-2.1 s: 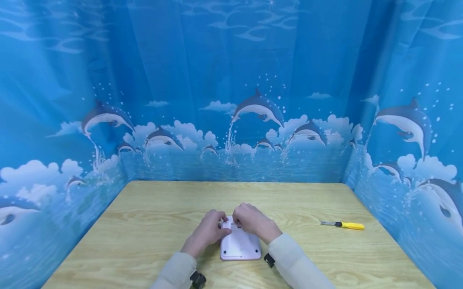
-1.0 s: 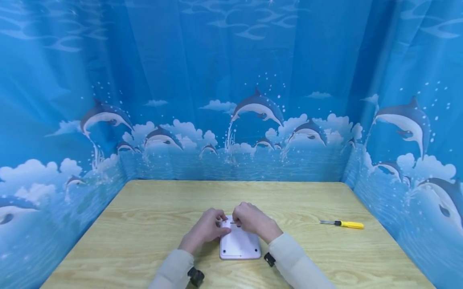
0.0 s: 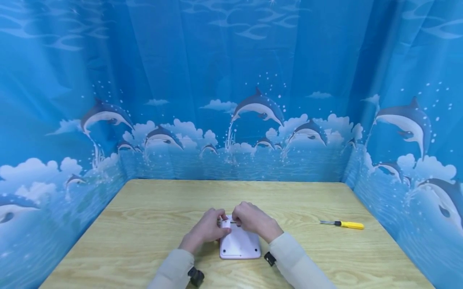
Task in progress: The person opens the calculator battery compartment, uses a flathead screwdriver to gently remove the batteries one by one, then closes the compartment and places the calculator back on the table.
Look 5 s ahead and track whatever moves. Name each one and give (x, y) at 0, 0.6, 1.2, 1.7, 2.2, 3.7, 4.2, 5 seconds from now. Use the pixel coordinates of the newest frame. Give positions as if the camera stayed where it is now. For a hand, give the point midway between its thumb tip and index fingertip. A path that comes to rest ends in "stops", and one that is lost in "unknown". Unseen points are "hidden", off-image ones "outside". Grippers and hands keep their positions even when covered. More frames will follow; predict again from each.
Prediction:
small white battery cover: (233, 220) (233, 220) (235, 220) (236, 220) (236, 220) (239, 218) (244, 217) (250, 215)
right hand: (236, 224) (236, 223) (235, 224) (236, 224) (238, 224) (242, 221) (246, 219) (253, 216)

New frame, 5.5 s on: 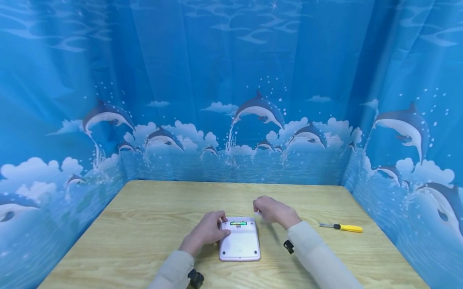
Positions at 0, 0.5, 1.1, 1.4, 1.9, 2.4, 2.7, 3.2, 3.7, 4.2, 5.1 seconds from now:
small white battery cover: (258, 214) (264, 213) (267, 212) (268, 210) (273, 209) (275, 209) (276, 209) (275, 208) (275, 207) stops
right hand: (259, 214) (263, 213) (267, 212) (268, 211) (274, 210) (276, 210) stops

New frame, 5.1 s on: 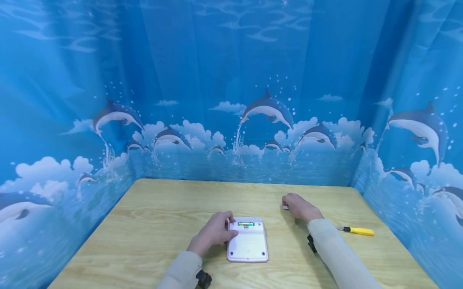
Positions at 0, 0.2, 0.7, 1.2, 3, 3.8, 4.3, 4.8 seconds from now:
yellow-handled flathead screwdriver: (352, 230) (352, 230) (352, 230) (352, 230) hidden (348, 229) (339, 221) (319, 217)

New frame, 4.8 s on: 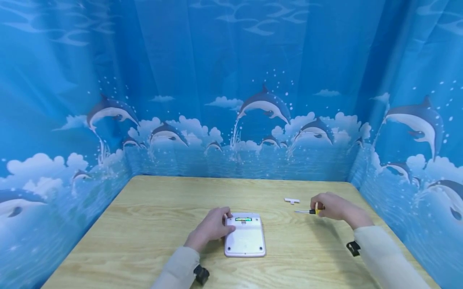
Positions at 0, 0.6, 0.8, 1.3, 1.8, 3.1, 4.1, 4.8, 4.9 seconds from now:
yellow-handled flathead screwdriver: (316, 212) (286, 205) (279, 205) (270, 206) (265, 208) (266, 208) (258, 210) stops
right hand: (315, 215) (284, 209) (277, 208) (269, 209) (264, 211) (264, 211) (260, 209) stops

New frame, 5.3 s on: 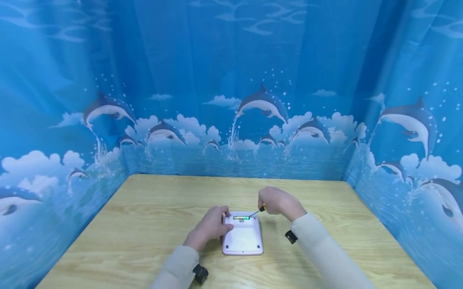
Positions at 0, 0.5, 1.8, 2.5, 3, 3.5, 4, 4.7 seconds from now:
yellow-handled flathead screwdriver: (263, 208) (268, 212) (258, 208) (265, 207) (268, 210) (267, 209) (261, 207) (253, 212)
right hand: (264, 209) (267, 214) (260, 208) (265, 209) (267, 213) (266, 211) (263, 209) (254, 206)

